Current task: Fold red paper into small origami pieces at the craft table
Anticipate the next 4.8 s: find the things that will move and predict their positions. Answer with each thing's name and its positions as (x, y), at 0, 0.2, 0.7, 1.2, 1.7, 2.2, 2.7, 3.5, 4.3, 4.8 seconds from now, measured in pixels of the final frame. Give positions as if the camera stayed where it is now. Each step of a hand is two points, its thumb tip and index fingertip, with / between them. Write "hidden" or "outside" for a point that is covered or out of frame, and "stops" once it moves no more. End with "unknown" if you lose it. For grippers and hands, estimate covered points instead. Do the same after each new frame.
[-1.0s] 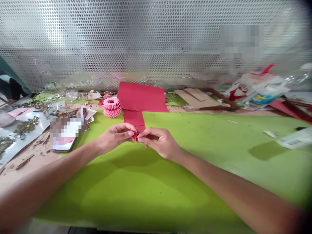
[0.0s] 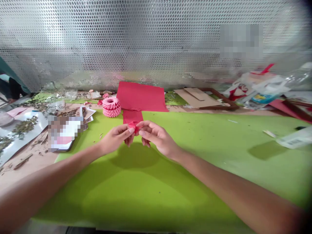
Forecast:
small folded red paper piece: (134, 127) (135, 129) (136, 131) (136, 129) (135, 132) (136, 142) (136, 139) (140, 136) (138, 134) (138, 137)
left hand: (137, 129)/(132, 139) (137, 130)/(133, 140) (138, 132)/(133, 143) (137, 133)/(132, 142) (136, 139)/(130, 146) (135, 150)/(132, 154) (134, 150)/(134, 142) (136, 137)/(134, 133) (136, 135)/(133, 143) (139, 147)/(138, 133)
right hand: (139, 132)/(137, 129) (137, 134)/(135, 135) (137, 135)/(137, 138) (140, 132)/(137, 137) (141, 133)/(138, 136) (134, 144)/(136, 149) (137, 138)/(139, 145) (139, 134)/(138, 139) (138, 134)/(138, 142) (138, 139)/(142, 146)

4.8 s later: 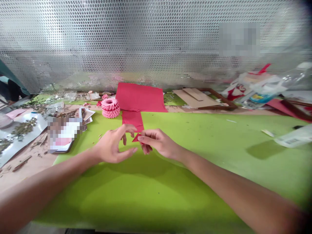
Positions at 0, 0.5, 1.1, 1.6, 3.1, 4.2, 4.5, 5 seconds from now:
small folded red paper piece: (137, 138) (139, 148) (137, 133) (135, 130) (135, 133) (136, 135) (136, 135) (139, 136)
left hand: (137, 148)/(137, 134) (134, 147)/(138, 144) (133, 134)/(131, 132) (131, 130)/(126, 133) (134, 133)/(126, 134) (134, 134)/(126, 137) (135, 137)/(132, 138) (130, 141)/(139, 133)
right hand: (136, 140)/(141, 147) (135, 142)/(140, 152) (139, 130)/(138, 132) (142, 127)/(140, 129) (138, 134)/(137, 135) (138, 132)/(137, 136) stops

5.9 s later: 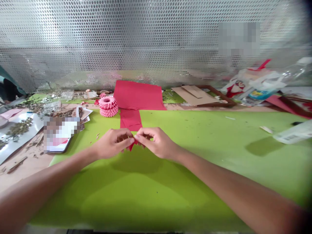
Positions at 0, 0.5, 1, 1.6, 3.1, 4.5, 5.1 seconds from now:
small folded red paper piece: (132, 143) (134, 132) (135, 133) (132, 131) (134, 132) (133, 137) (137, 142)
left hand: (132, 140)/(131, 146) (132, 140)/(133, 128) (125, 135)/(134, 140) (130, 130)/(131, 129) (133, 132)/(132, 141) (134, 138)/(128, 149) (135, 144)/(129, 153)
right hand: (134, 137)/(139, 145) (137, 128)/(139, 137) (137, 134)/(138, 141) (139, 136)/(136, 136) (135, 134)/(136, 143) (134, 136)/(136, 143) (135, 135)/(139, 143)

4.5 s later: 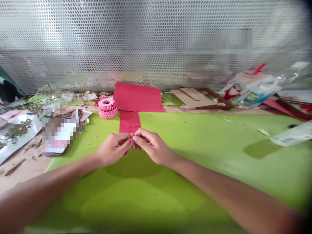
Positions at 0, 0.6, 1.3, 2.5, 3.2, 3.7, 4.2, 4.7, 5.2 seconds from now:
small folded red paper piece: (132, 138) (135, 144) (134, 138) (140, 110) stops
small red paper rectangle: (130, 122) (130, 122) (130, 122) (131, 122) (129, 137) (135, 141) (131, 137) (130, 131) (131, 137)
left hand: (133, 140)/(127, 150) (134, 146)/(128, 154) (133, 142)/(128, 151) (131, 140)/(128, 147) (126, 134)/(123, 140) (130, 143)/(136, 141) (132, 138)/(129, 134) (127, 127)/(128, 123) (134, 139)/(133, 129)
right hand: (133, 138)/(135, 145) (134, 137)/(138, 145) (132, 139)/(136, 146) (135, 134)/(131, 125) (134, 133)/(134, 132) (136, 129)/(139, 135) (136, 130)/(133, 133) (134, 133)/(135, 134) (133, 136)/(134, 135)

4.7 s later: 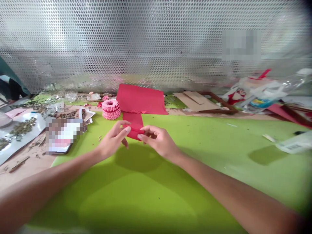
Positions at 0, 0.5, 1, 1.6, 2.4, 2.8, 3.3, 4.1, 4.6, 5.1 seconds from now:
small red paper rectangle: (134, 133) (135, 139) (136, 139) (134, 138) (134, 136) (134, 136) (134, 136) (134, 134) (134, 129) (132, 144)
left hand: (131, 129)/(131, 125) (137, 141)/(136, 131) (136, 150)/(138, 128) (134, 142)/(137, 135) (132, 135)/(134, 135) (132, 135)/(133, 136) (136, 140)/(135, 130) (135, 136)/(133, 123) (132, 132)/(131, 125) (133, 137)/(137, 132)
right hand: (137, 135)/(138, 136) (136, 138)/(137, 136) (136, 135)/(136, 140) (135, 138)/(135, 143) (137, 137)/(136, 135) (136, 137)/(134, 135) (134, 139)/(134, 142) (134, 137)/(134, 140) (137, 138)/(133, 135) (138, 147)/(134, 148)

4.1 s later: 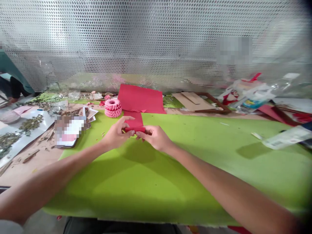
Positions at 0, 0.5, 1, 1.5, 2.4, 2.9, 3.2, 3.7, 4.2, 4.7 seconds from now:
small red paper rectangle: (135, 130) (135, 126) (133, 139) (133, 139) (136, 135) (137, 136) (138, 135) (138, 136) (138, 136) (140, 134)
left hand: (135, 132)/(134, 121) (134, 128)/(132, 122) (134, 133)/(138, 129) (134, 133)/(134, 135) (134, 139)/(137, 133) (136, 136)/(135, 137) (136, 136)/(136, 136) (136, 136)/(138, 137) (134, 134)/(136, 135) (135, 133)/(137, 135)
right hand: (135, 133)/(135, 136) (138, 134)/(134, 131) (138, 141)/(135, 143) (136, 143)/(134, 143) (142, 137)/(140, 138) (142, 138)/(140, 140) (142, 139)/(141, 140) (142, 138)/(141, 140) (144, 138)/(140, 138) (141, 136)/(140, 135)

